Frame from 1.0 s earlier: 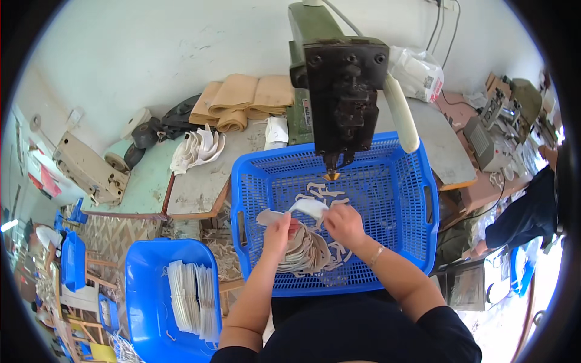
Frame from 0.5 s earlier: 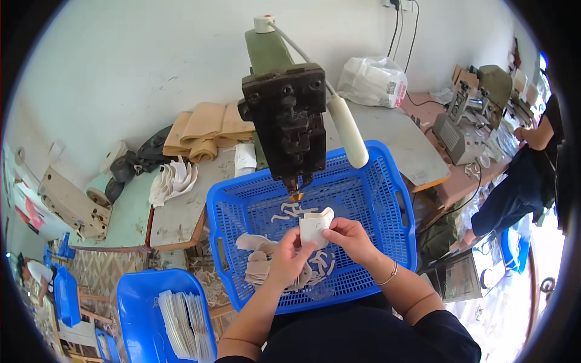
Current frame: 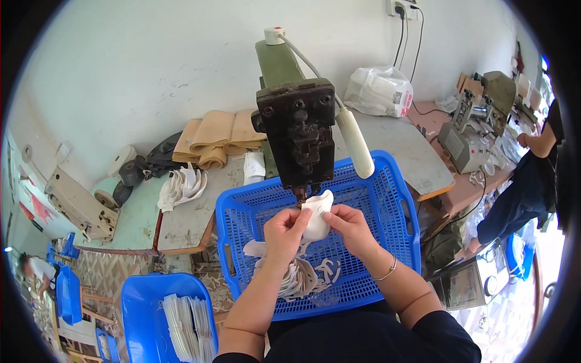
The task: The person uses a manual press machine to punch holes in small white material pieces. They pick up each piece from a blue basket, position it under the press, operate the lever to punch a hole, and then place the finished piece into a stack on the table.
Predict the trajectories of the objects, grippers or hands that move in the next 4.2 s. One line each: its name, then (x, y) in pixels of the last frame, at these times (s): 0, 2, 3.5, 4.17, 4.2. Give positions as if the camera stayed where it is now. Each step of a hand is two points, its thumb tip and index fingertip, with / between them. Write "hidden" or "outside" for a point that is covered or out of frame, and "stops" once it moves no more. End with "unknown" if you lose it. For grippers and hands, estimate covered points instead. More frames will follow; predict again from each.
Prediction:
white fabric piece: (316, 217) (310, 223) (321, 211) (309, 231) (306, 232)
left hand: (308, 211)/(306, 217) (300, 214)/(297, 214) (307, 216)/(307, 215) (287, 229)/(277, 219) (293, 230)/(283, 220)
right hand: (327, 215)/(322, 216) (314, 219)/(314, 216) (321, 208)/(319, 185) (320, 241)/(318, 229) (318, 239)/(316, 228)

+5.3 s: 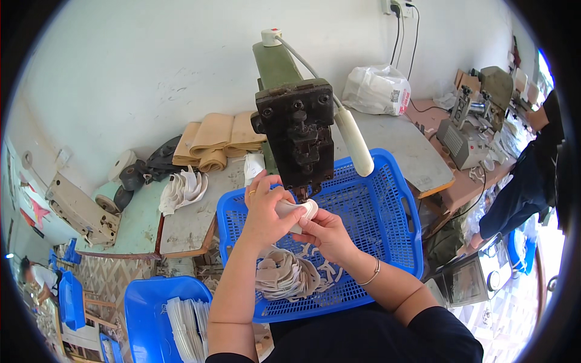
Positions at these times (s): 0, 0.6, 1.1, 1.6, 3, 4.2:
white fabric piece: (297, 214) (307, 218) (314, 219) (323, 214) (250, 199) (202, 187)
left hand: (300, 212)/(289, 206) (304, 216)/(294, 217) (306, 215)/(302, 217) (310, 212)/(311, 217) (247, 205)/(246, 199) (260, 243)/(262, 236)
right hand: (304, 219)/(297, 212) (313, 216)/(308, 215) (325, 216)/(319, 215) (330, 203)/(328, 203) (318, 241)/(317, 236) (307, 262)/(311, 257)

